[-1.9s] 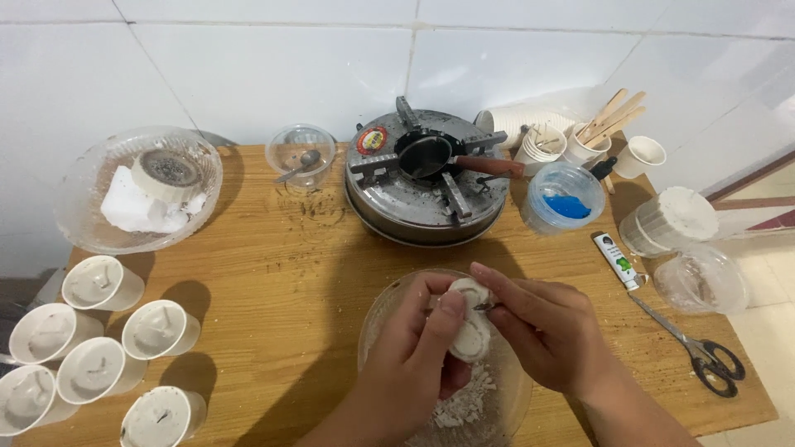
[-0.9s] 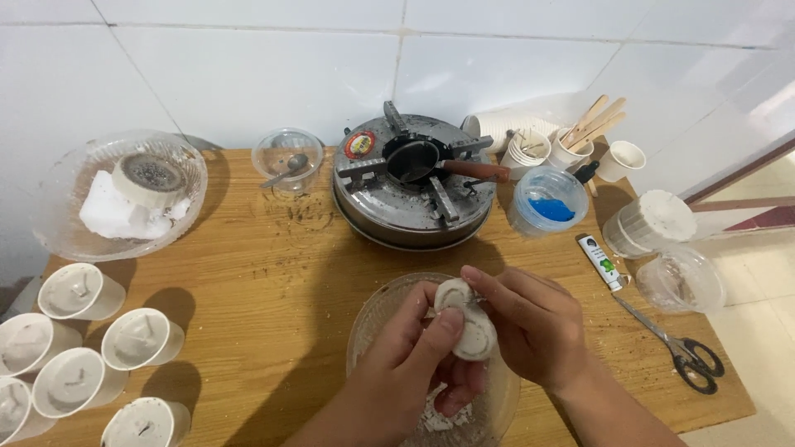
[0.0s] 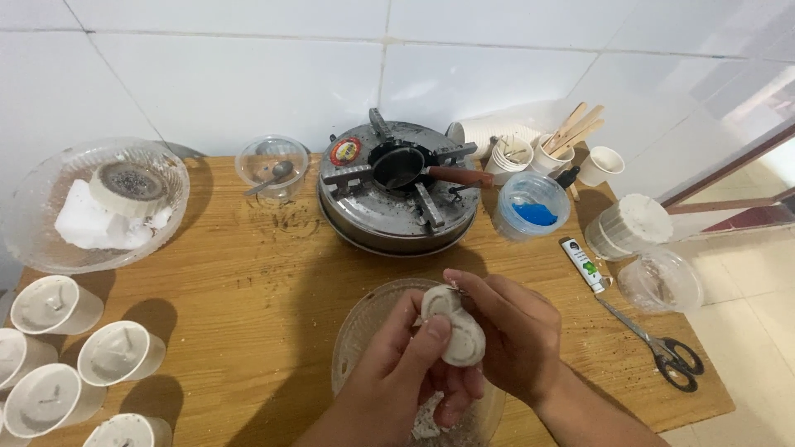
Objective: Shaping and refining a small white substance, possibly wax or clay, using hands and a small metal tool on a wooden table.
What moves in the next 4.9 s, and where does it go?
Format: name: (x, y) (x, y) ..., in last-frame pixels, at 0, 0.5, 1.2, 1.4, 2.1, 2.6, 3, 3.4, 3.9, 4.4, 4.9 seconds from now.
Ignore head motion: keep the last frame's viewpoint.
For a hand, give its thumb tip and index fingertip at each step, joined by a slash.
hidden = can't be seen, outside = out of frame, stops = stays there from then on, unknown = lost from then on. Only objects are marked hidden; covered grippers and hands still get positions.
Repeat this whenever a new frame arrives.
white figure-eight wax piece: (456, 327) (460, 332) (446, 318) (445, 323) (450, 332) (452, 335) (450, 334) (452, 338) (449, 340) stops
small metal carving tool: (458, 292) (468, 295) (481, 299) (478, 307) (468, 332) (470, 334) (469, 338) (470, 344) stops
left hand: (443, 316)/(455, 330) (448, 323)/(455, 331) (435, 305)/(464, 294) (429, 302)/(461, 301) (436, 312)/(462, 317) (437, 312)/(463, 315) (436, 314)/(464, 308) (438, 318)/(467, 313) (431, 312)/(470, 311) (432, 310)/(471, 316) (427, 306)/(466, 313)
right hand: (458, 303)/(452, 275) (475, 292)/(466, 266) (491, 304)/(460, 279) (487, 310)/(460, 276) (474, 336)/(462, 294) (477, 333)/(462, 300) (475, 342)/(460, 293) (478, 344)/(455, 302) (478, 352)/(451, 304) (476, 352)/(445, 306) (472, 349)/(437, 298)

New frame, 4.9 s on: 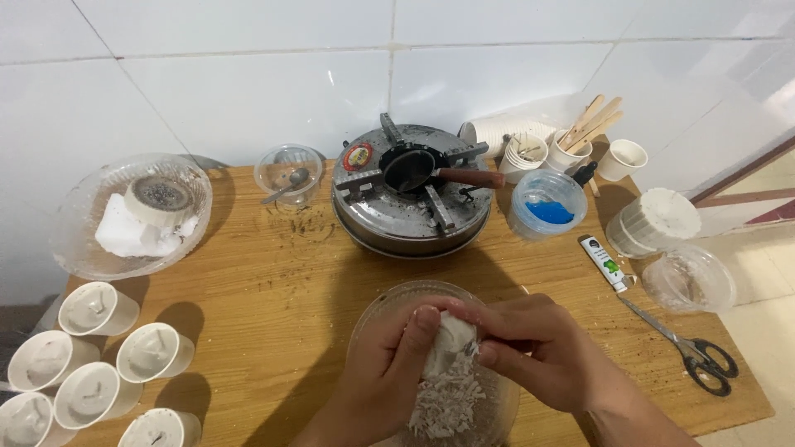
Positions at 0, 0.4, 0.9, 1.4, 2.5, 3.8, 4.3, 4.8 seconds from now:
white figure-eight wax piece: (450, 343) (455, 349) (449, 341) (452, 345) (459, 350) (462, 349) (462, 347) (467, 353)
left hand: (431, 310)/(472, 316) (437, 321)/(475, 320) (430, 310)/(457, 311) (435, 314)/(458, 332) (442, 323)/(470, 326) (445, 331)/(469, 323) (445, 331)/(470, 322) (453, 336)/(477, 329)
right hand: (479, 352)/(444, 301) (486, 355)/(453, 316) (474, 356)/(446, 299) (476, 348)/(453, 295) (478, 347)/(452, 306) (480, 349)/(454, 313) (483, 352)/(452, 306) (485, 354)/(450, 319)

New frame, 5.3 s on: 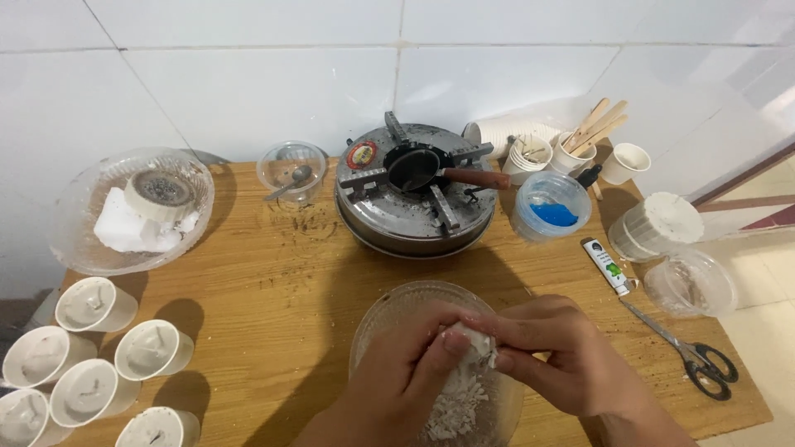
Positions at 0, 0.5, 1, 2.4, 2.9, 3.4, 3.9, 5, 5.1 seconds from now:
white figure-eight wax piece: (475, 350) (470, 350) (466, 355) (461, 350) (462, 350) (467, 354) (468, 355) (450, 347) (449, 346)
small metal carving tool: (492, 356) (489, 357) (488, 354) (483, 357) (478, 349) (483, 350) (486, 345) (479, 341) (477, 338)
left hand: (461, 335)/(482, 325) (459, 330)/(481, 326) (462, 333)/(479, 335) (444, 310)/(469, 332) (443, 310)/(463, 332) (451, 320)/(473, 331) (451, 322)/(476, 328) (428, 305)/(460, 319) (425, 303)/(459, 319)
right hand: (493, 357)/(459, 315) (490, 357)/(459, 313) (490, 356)/(457, 316) (481, 363)/(455, 311) (483, 350)/(462, 297) (486, 348)/(460, 304) (490, 343)/(462, 307) (483, 350)/(458, 295) (481, 348)/(460, 295)

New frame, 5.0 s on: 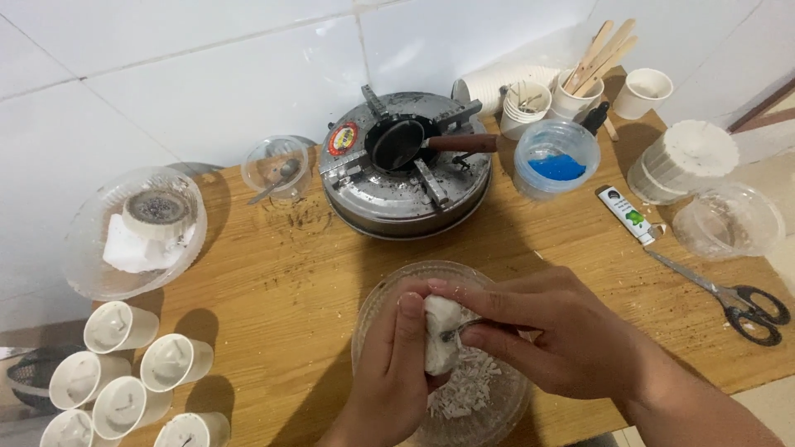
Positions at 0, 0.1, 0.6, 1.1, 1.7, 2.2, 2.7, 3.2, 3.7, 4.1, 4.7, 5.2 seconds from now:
small metal carving tool: (460, 330) (458, 327) (455, 321) (460, 335) (455, 325) (465, 343) (466, 345) (459, 336) (456, 331) (455, 328) (465, 353) (464, 351)
left hand: (412, 294)/(451, 303) (409, 292)/(451, 302) (407, 288)/(446, 305) (415, 292)/(454, 299) (408, 293)/(446, 309) (419, 307)/(458, 307) (425, 308)/(461, 305) (419, 299)/(459, 300) (414, 292)/(454, 305) (410, 291)/(449, 309) (428, 314)/(456, 323) (429, 312)/(462, 322)
right hand: (466, 338)/(433, 284) (465, 336)/(435, 284) (460, 327)/(438, 281) (467, 342)/(434, 286) (461, 331)/(439, 285) (469, 351)/(427, 285) (472, 353)/(430, 290) (465, 341)/(431, 288) (462, 337)/(435, 289) (462, 333)/(437, 287) (471, 362)/(423, 278) (468, 355)/(424, 279)

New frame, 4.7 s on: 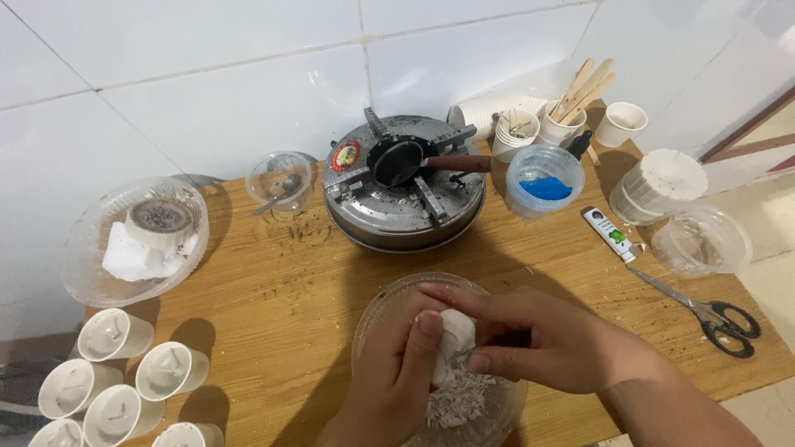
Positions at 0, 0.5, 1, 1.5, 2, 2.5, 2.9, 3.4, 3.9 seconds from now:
small metal carving tool: (465, 356) (463, 355) (461, 346) (457, 335) (465, 352) (458, 337) (455, 332) (460, 339) (454, 331)
left hand: (431, 317)/(455, 328) (432, 316)/(461, 327) (425, 309)/(456, 312) (415, 300)/(449, 316) (433, 311)/(462, 320) (421, 303)/(452, 313) (412, 300)/(445, 323) (421, 305)/(452, 319) (416, 297)/(445, 324)
right hand: (470, 365)/(424, 286) (468, 358)/(425, 287) (464, 351)/(428, 289) (462, 341)/(432, 288) (470, 357)/(427, 285) (462, 344)/(431, 286) (461, 341)/(433, 284) (466, 346)/(427, 287) (461, 339)/(431, 283)

